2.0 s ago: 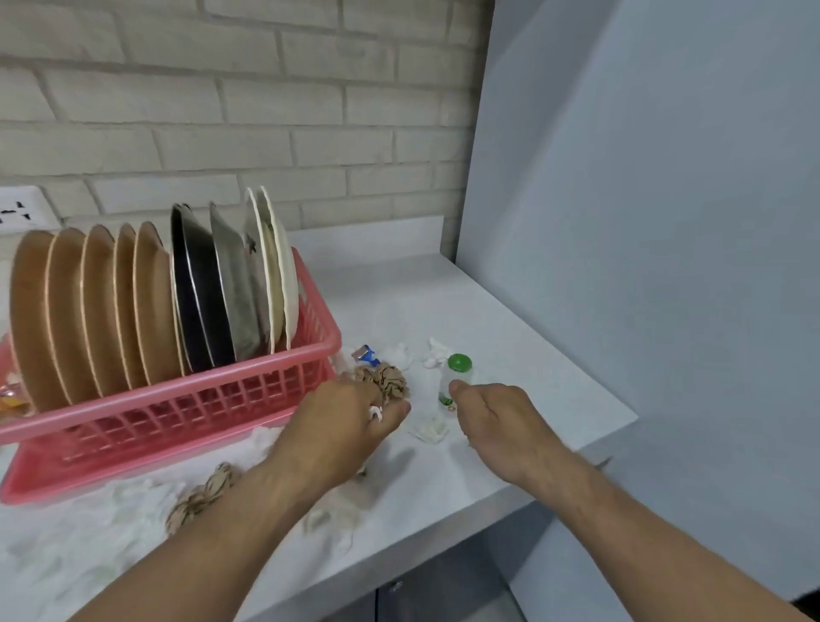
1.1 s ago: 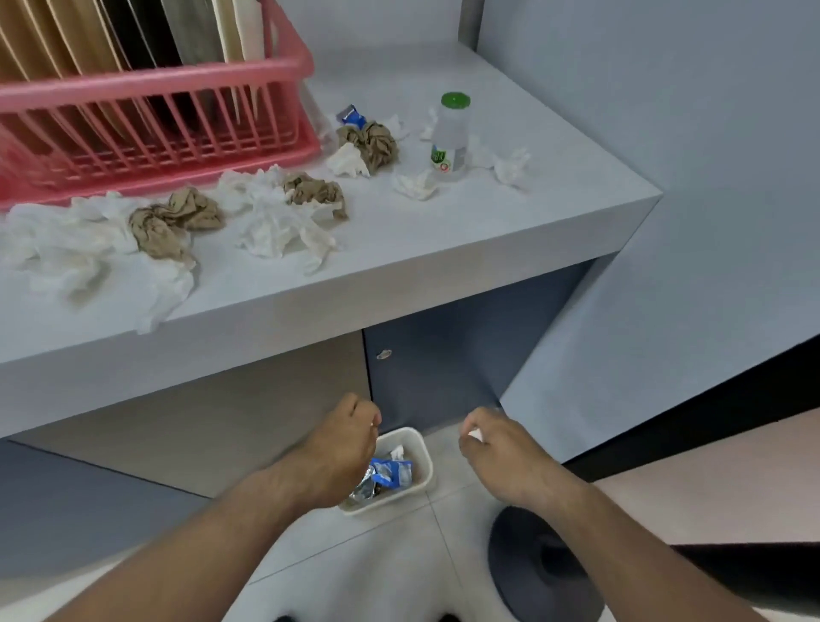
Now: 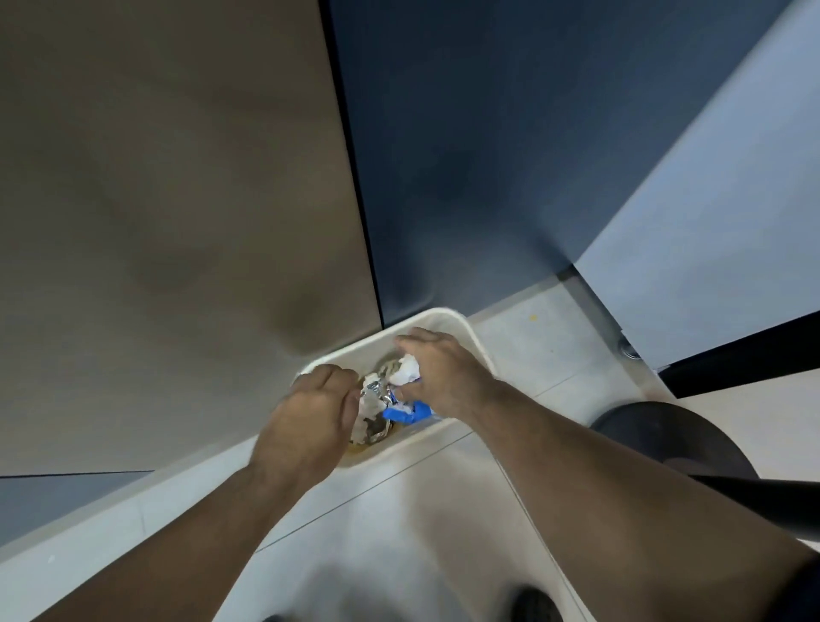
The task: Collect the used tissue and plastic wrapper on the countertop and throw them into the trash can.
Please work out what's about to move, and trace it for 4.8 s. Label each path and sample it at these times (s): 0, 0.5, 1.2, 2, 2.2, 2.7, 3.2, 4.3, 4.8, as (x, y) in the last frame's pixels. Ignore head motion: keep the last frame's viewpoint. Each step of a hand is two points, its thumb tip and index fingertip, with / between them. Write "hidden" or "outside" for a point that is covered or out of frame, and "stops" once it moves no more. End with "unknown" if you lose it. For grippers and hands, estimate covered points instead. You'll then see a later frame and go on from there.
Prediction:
small white tissue wad: (406, 371) (416, 356) stops
left hand: (352, 390)/(358, 381) (397, 193)/(397, 251) unknown
right hand: (394, 390)/(395, 335) (562, 215)/(529, 181) unknown

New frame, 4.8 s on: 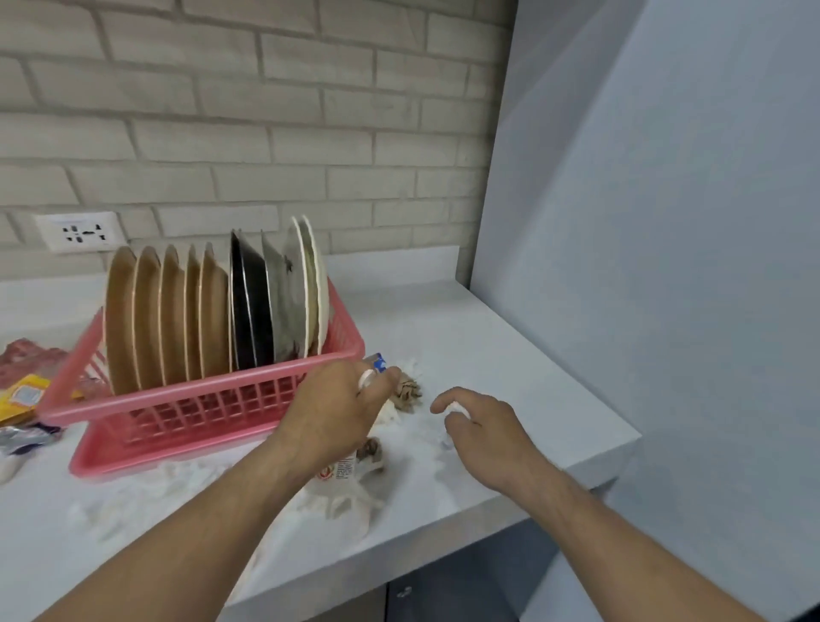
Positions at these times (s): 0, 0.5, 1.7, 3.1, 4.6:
small clear bottle with green cap: (337, 469) outside outside hidden hidden
crumpled white tissue: (456, 412) (430, 610) outside hidden hidden
white tissue scrap: (366, 378) (324, 591) hidden hidden hidden
small crumpled white tissue: (440, 434) (440, 434) (440, 434) (440, 434) (469, 393)
left hand: (397, 362)/(357, 405) (371, 570)/(342, 611) outside (471, 589)/(458, 558) (428, 375)/(410, 376)
right hand: (456, 413)/(429, 410) (404, 615)/outside outside (515, 581)/(503, 548) (479, 392)/(470, 394)

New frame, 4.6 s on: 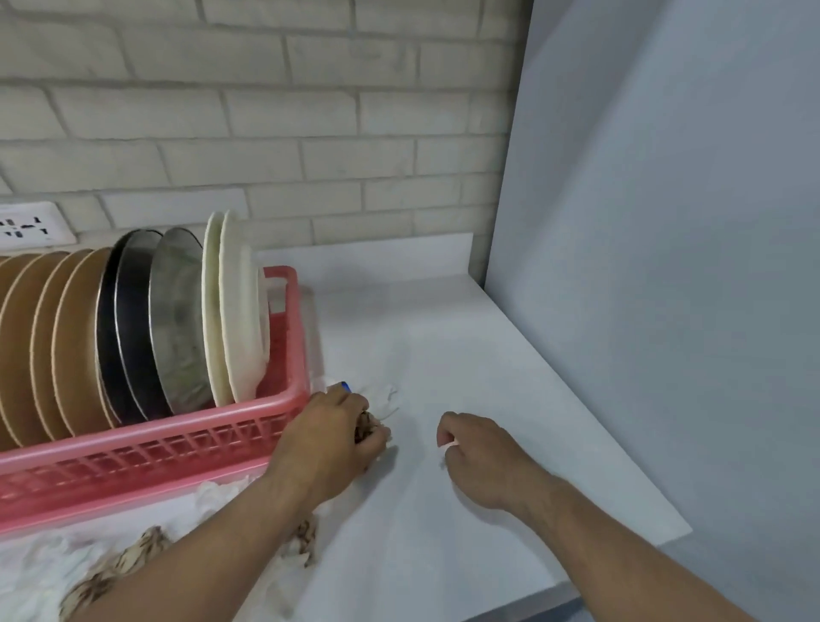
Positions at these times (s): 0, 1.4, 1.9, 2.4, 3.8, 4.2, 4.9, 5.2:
small crumpled white tissue: (447, 449) (445, 405) (508, 396) (529, 392) outside outside outside outside
crumpled brown paper napkin: (365, 426) hidden hidden hidden outside outside outside outside
small blue plastic wrapper: (343, 386) (343, 386) (430, 373) hidden hidden outside hidden hidden
left hand: (389, 426)/(368, 425) (349, 390)/(380, 398) (429, 355)/(423, 371) (428, 375)/(431, 376) (266, 612)/outside outside outside outside
right hand: (459, 450)/(446, 453) (472, 381)/(454, 399) (511, 404)/(513, 407) (496, 407)/(497, 387) outside outside outside outside

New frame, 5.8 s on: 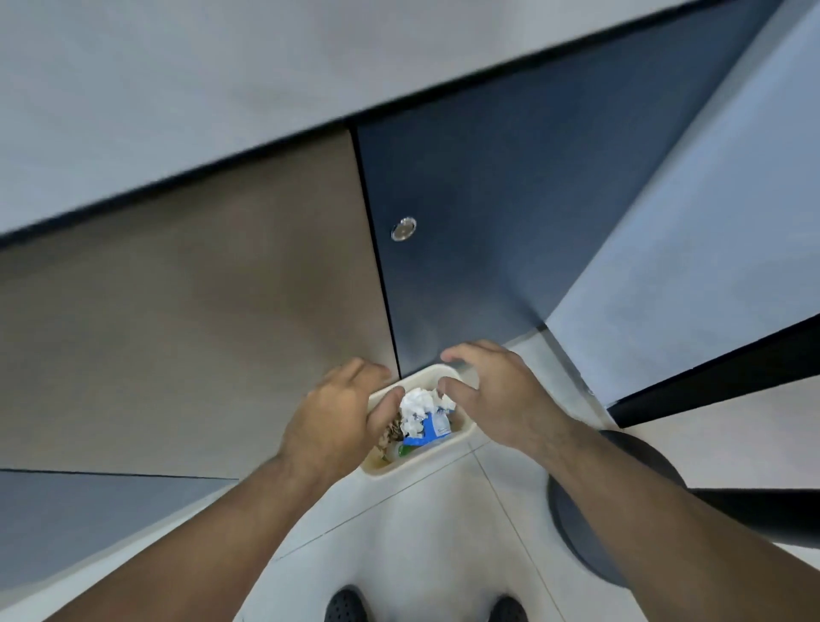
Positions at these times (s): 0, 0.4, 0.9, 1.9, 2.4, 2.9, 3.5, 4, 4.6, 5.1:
right hand: (444, 378)/(438, 355) outside unknown

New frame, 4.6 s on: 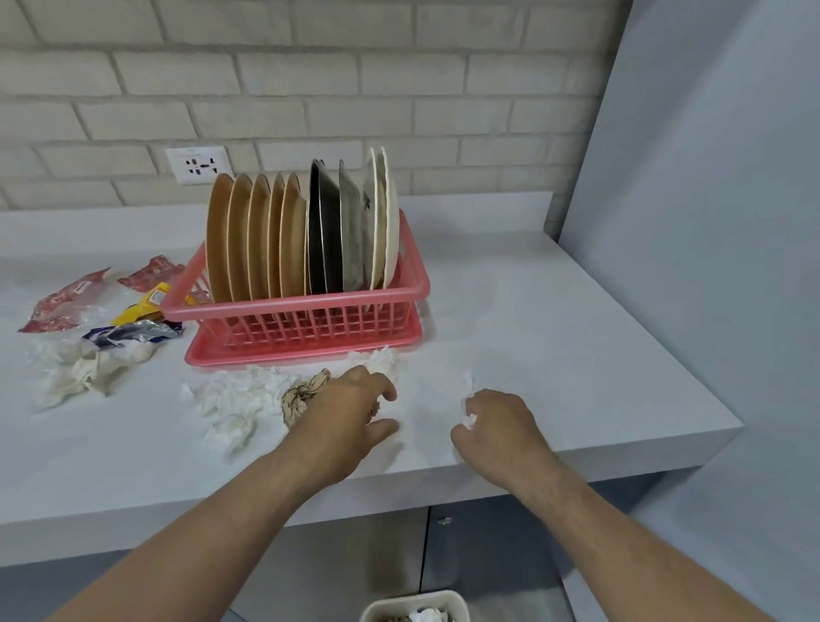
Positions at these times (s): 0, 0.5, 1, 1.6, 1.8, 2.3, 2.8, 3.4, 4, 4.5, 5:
large crumpled white tissue: (468, 408) (373, 459) (389, 582) outside outside outside outside outside hidden hidden hidden
crumpled white tissue: (372, 363) (372, 363) (372, 363) (372, 363) (372, 363) (372, 363) (372, 363) (372, 363) (372, 363) (366, 366) (429, 361)
left hand: (400, 409)/(398, 393) (302, 437)/(315, 440) (335, 560)/(343, 556) outside outside outside outside/(392, 621) (381, 558)/(381, 559) (322, 391)/(329, 388) (338, 359)/(343, 337) (377, 356)/(384, 338)
right hand: (465, 423)/(474, 429) (382, 458)/(376, 474) (387, 556)/(392, 571) outside outside outside outside/(429, 615) (427, 531)/(430, 522) (401, 420)/(408, 401) (392, 373)/(393, 362) (474, 360)/(442, 356)

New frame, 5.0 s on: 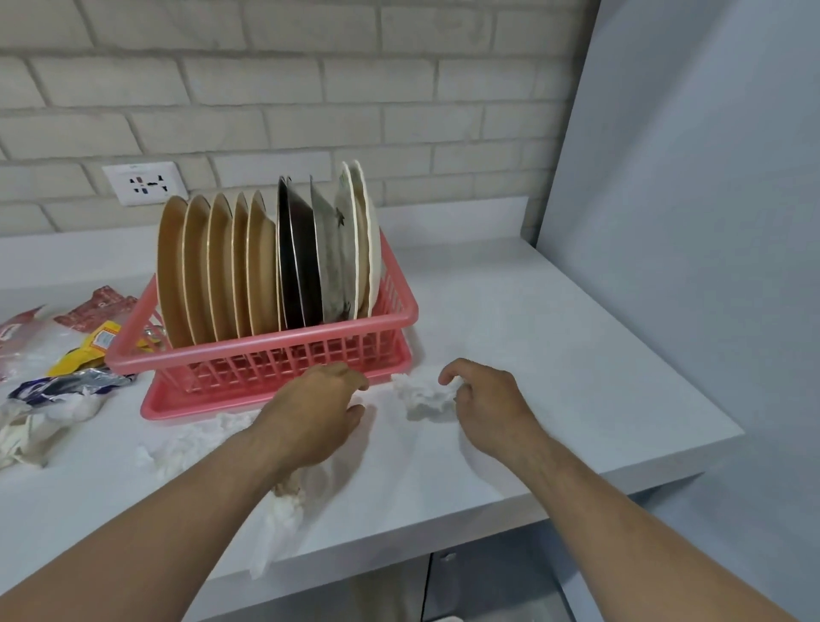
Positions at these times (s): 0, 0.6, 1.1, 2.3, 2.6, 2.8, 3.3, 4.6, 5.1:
crumpled brown paper napkin: hidden (314, 436) (315, 420) hidden hidden hidden hidden (276, 423) (364, 536)
crumpled white tissue: (425, 395) (427, 403) (417, 421) (341, 446) (337, 476) (350, 486) (356, 467) (375, 446) (466, 528)
wide rumpled white tissue: (199, 442) (199, 442) (199, 442) (199, 442) (210, 436) (218, 432) (240, 420) (258, 432) (373, 550)
left hand: (367, 396)/(373, 373) (320, 422)/(312, 399) (325, 363)/(334, 366) (270, 393)/(249, 402) (282, 418)/(290, 419) (312, 407)/(309, 416) (280, 347)/(300, 346) (283, 435)/(286, 433) (392, 544)/(403, 528)
right hand: (474, 390)/(439, 388) (430, 417)/(416, 389) (408, 439)/(390, 419) (316, 441)/(316, 448) (305, 490)/(323, 458) (328, 488)/(335, 472) (321, 470)/(341, 458) (361, 455)/(374, 447) (469, 533)/(448, 521)

